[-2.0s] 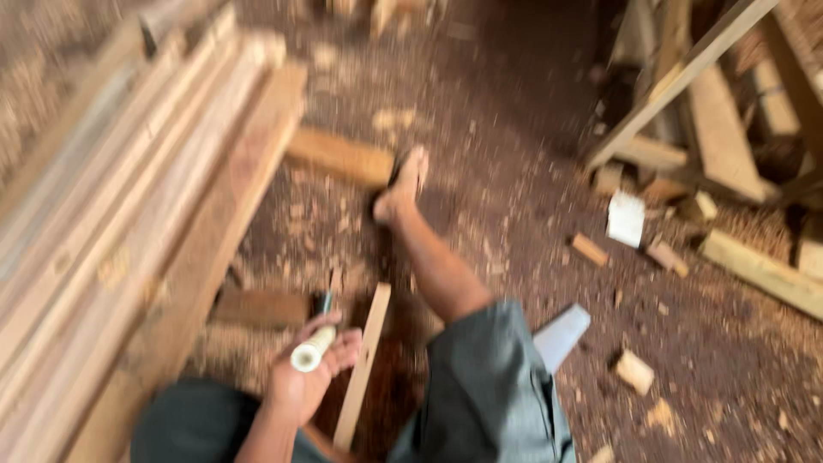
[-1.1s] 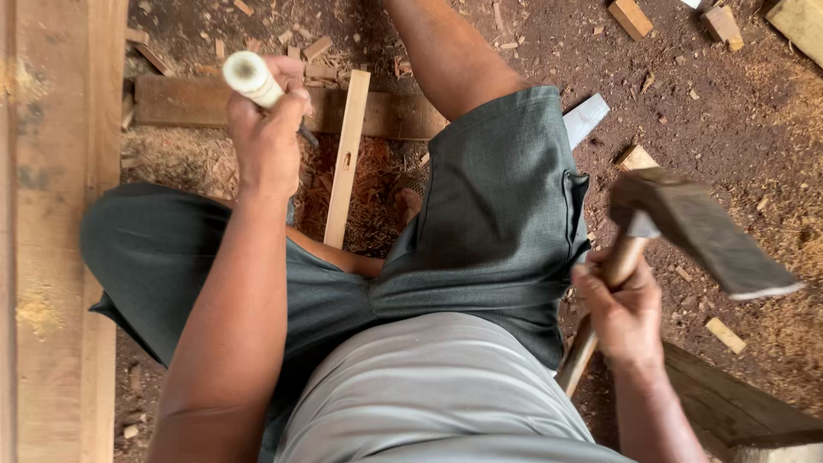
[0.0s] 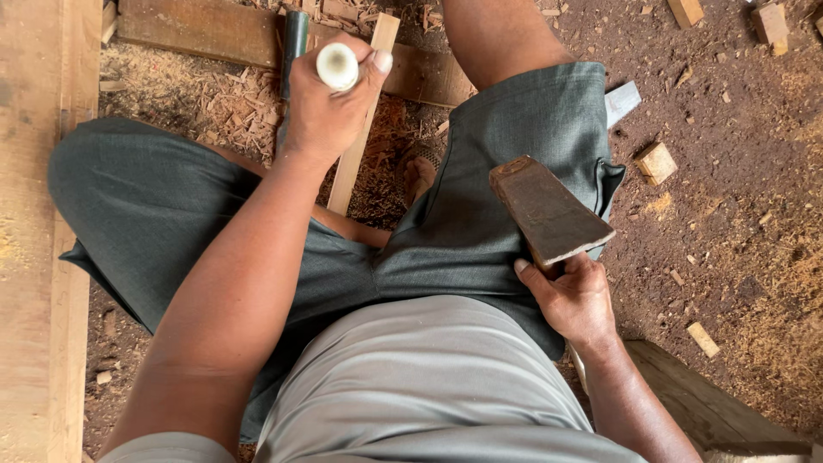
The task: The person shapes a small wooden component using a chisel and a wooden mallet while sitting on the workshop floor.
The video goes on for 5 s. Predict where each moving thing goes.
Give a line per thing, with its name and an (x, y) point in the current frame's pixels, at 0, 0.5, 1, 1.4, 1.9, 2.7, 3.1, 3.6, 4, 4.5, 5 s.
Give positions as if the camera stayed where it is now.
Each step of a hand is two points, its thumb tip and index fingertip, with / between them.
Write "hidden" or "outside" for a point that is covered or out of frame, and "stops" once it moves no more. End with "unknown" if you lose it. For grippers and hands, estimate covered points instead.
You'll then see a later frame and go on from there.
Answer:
white-handled chisel: (338, 72) (337, 71) (332, 65) (345, 66) (388, 75) (374, 85) (367, 89) (368, 86) (372, 90) (378, 94) (382, 102)
wooden-handled metal adze: (550, 231) (549, 225) (548, 223) (545, 224) (545, 217) (423, 112) (582, 58) (480, 61) (422, 113) (799, 5) (468, 138)
left hand: (387, 56)/(373, 71) (384, 54)/(372, 67) (376, 47)/(366, 74) (389, 49)/(383, 63) (426, 72)/(407, 82) (392, 91)/(390, 73) (410, 100)/(396, 101) (405, 97)/(392, 100) (412, 116)/(402, 105) (412, 107)/(396, 108) (417, 118)/(400, 111)
right hand: (521, 265)/(529, 250) (519, 263)/(535, 237) (520, 262)/(535, 239) (518, 263)/(535, 239) (517, 263)/(532, 241) (455, 166)/(482, 154) (524, 158)/(581, 141) (482, 169)/(519, 159) (464, 159)/(481, 153) (592, 141)/(636, 114) (486, 194)/(506, 182)

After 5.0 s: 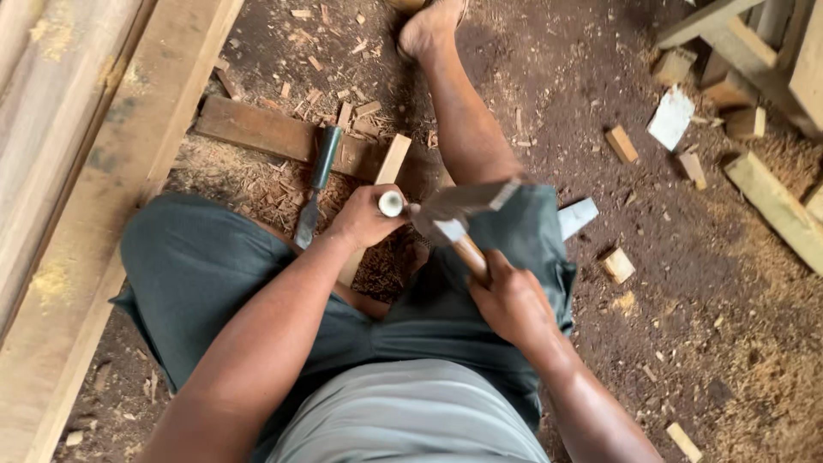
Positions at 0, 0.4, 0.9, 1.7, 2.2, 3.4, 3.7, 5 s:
white-handled chisel: (390, 205) (389, 197) (337, 145) (376, 166) (381, 168) (390, 178) (384, 176) (382, 171)
wooden-handled metal adze: (457, 235) (543, 261) (563, 249) (559, 236) (558, 236) (565, 237) (626, 203) (490, 171)
left hand: (417, 217)/(403, 212) (417, 200)/(396, 211) (382, 130)/(363, 145) (412, 164)/(400, 180) (415, 167)/(401, 182) (422, 182)/(406, 190) (415, 184)/(402, 190) (410, 188)/(404, 187)
right hand: (470, 279)/(486, 270) (516, 290)/(531, 288) (532, 278)/(542, 279) (530, 267)/(540, 268) (530, 267)/(538, 269) (547, 278)/(549, 269) (519, 235)/(545, 237) (477, 244)/(495, 225)

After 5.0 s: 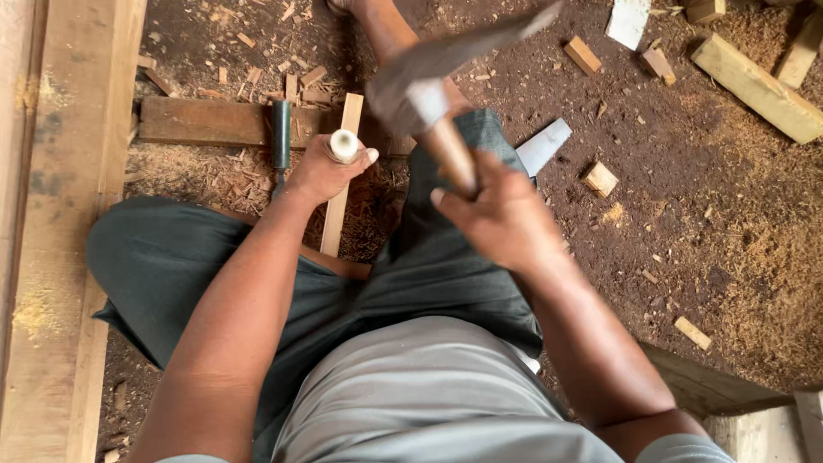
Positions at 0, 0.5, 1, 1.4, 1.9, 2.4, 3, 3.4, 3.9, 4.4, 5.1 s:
white-handled chisel: (343, 147) (345, 150) (347, 152) (287, 123) (337, 145) (346, 145) (373, 145) (357, 135) (353, 132) (379, 142) (367, 138)
wooden-handled metal adze: (435, 118) (381, 156) (503, 224) (491, 224) (482, 221) (479, 222) stops
left hand: (374, 158)/(369, 158) (379, 171)/(368, 158) (376, 151)/(363, 162) (338, 106)/(331, 126) (373, 131)/(359, 152) (381, 135)/(368, 154) (401, 141)/(385, 157) (387, 132)/(373, 150) (384, 132)/(372, 147) (405, 142)/(390, 155) (394, 138)/(382, 152)
right hand: (436, 194)/(452, 173) (416, 200)/(426, 186) (494, 263)/(511, 262) (490, 257)/(507, 254) (484, 256)/(502, 246) (481, 256)/(499, 247) stops

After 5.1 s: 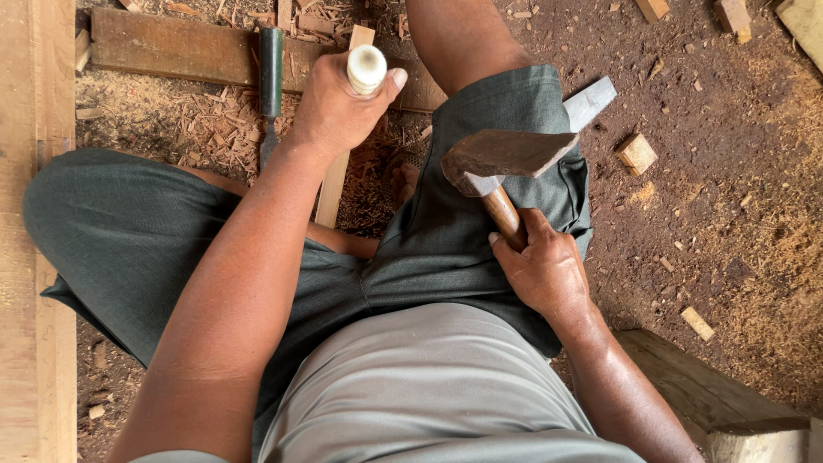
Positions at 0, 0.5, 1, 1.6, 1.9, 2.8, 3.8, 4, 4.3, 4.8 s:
white-handled chisel: (365, 73) (343, 66) (356, 81) (355, 76) (354, 73) (371, 83) (382, 94) (381, 95) (380, 85) (276, 159)
wooden-handled metal adze: (494, 190) (493, 189) (498, 185) (397, 87) (447, 68) outside outside (468, 48) (516, 147) (557, 152)
left hand: (402, 77)/(384, 93) (386, 68)/(369, 85) (395, 81)/(376, 99) (394, 92)/(383, 71) (391, 89)/(384, 85) (396, 100)/(386, 99) (406, 116)/(394, 117) (408, 116)/(393, 115) (406, 89)/(391, 94) (387, 48)/(337, 94)
right hand: (493, 239)/(514, 222) (492, 237)/(513, 222) (495, 238)/(517, 212) (441, 144)/(461, 118) (463, 173)/(491, 146) (633, 193)/(644, 140) outside (490, 143)/(509, 129) (519, 216)/(538, 194) (523, 203)/(540, 198)

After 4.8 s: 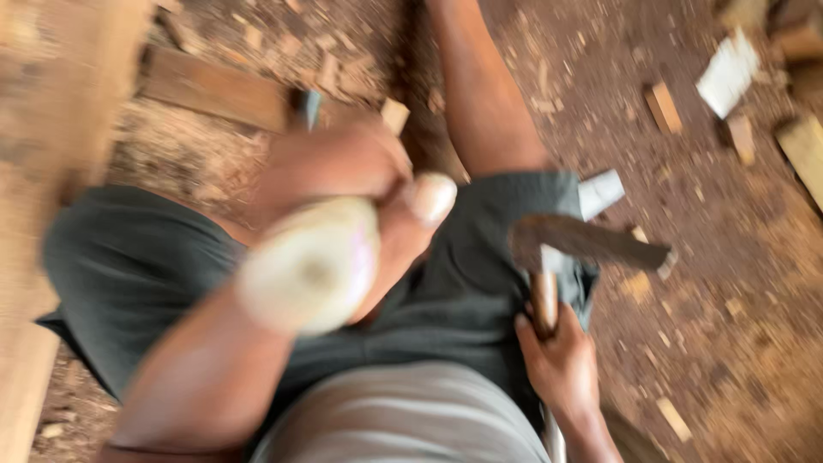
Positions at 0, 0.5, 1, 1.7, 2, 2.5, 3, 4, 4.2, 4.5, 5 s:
white-handled chisel: (315, 260) (425, 224) (431, 220) (428, 215) (424, 213) (426, 210) (414, 199) (361, 154) (341, 150) (343, 151) (367, 175)
wooden-handled metal adze: (550, 270) (551, 252) (549, 249) (551, 251) (550, 253) (553, 251) (573, 229) (585, 287) (588, 286) (588, 280) (583, 277)
left hand: (433, 190)/(381, 213) (477, 247)/(456, 243) (480, 228)/(461, 231) (478, 219)/(460, 225) (475, 217)/(458, 220) (467, 209)/(450, 209) (443, 202)/(425, 205) (400, 148)/(382, 173) (382, 134)/(371, 159) (386, 138)/(369, 167) (409, 167)/(386, 191)
right hand: (512, 308)/(528, 305) (518, 303)/(529, 295) (517, 301)/(529, 295) (519, 303)/(530, 298) (520, 306)/(530, 301) (520, 298)/(535, 296) (529, 304)/(549, 285) (555, 332)/(560, 335) (559, 330)/(562, 335) (561, 326)/(566, 331) (554, 322)/(560, 325)

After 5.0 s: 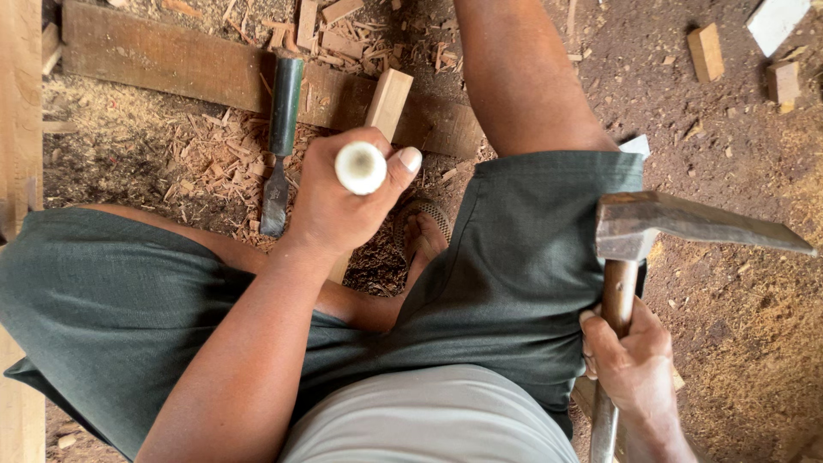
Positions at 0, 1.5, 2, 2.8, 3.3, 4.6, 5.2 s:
white-handled chisel: (360, 170) (379, 195) (389, 151) (360, 129) (388, 147) (391, 98) (408, 96)
wooden-handled metal adze: (624, 265) (449, 292) (740, 370) (587, 280) (583, 276) stops
left hand: (414, 156)/(387, 187) (416, 211)/(409, 188) (429, 169)/(409, 173) (425, 107)/(396, 130) (453, 140)/(413, 158) (453, 102)/(425, 121) (465, 102)/(439, 118)
right hand: (587, 316)/(593, 319) (484, 356)/(501, 327) (643, 455)/(681, 437) (555, 324)/(579, 342) stops

